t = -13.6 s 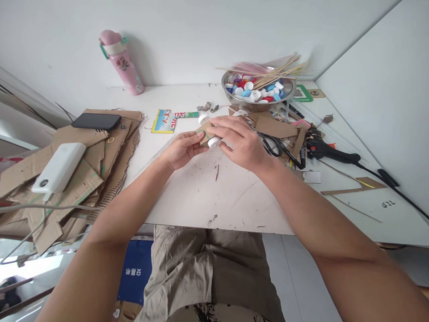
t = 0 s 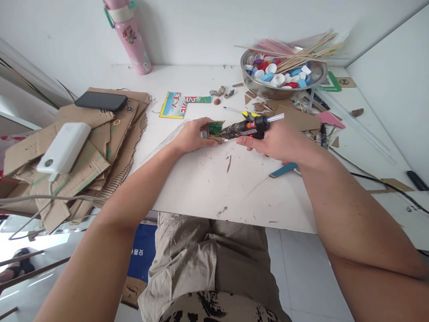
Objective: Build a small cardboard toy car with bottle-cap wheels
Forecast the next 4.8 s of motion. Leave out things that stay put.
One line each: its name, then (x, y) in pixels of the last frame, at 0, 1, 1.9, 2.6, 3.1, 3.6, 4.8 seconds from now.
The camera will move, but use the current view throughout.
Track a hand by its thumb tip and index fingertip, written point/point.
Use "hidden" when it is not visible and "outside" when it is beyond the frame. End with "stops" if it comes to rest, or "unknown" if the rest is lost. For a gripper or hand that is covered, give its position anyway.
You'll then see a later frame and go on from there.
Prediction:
black hot glue gun: hidden (255, 125) (252, 122) (261, 121) (289, 124) (312, 127) (322, 139)

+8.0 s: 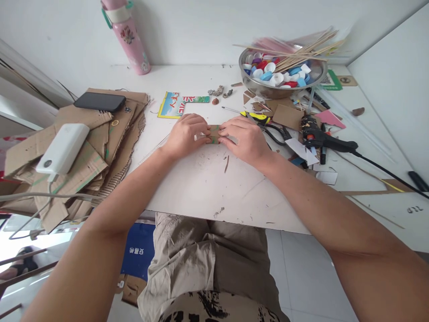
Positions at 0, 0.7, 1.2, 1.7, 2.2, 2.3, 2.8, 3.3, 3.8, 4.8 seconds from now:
small cardboard toy car with white bottle-cap wheels: (214, 134) (214, 134) (213, 134) (213, 134) (213, 134) (212, 134) (213, 133) (217, 120) (222, 122) (218, 130)
left hand: (208, 138)/(205, 137) (206, 138)/(206, 137) (209, 138)/(206, 137) (209, 139)/(206, 137) (208, 139)/(208, 135) (209, 140)/(209, 132) (208, 141)/(208, 131) (217, 121)/(196, 119) (222, 132)/(207, 128) (216, 145)/(210, 123)
right hand: (215, 137)/(214, 140) (216, 137)/(214, 140) (215, 137)/(214, 140) (216, 138)/(215, 140) (218, 137)/(212, 139) (219, 138)/(211, 138) (216, 139)/(213, 136) (208, 132)/(211, 120) (217, 130)/(214, 119) (214, 117)/(217, 125)

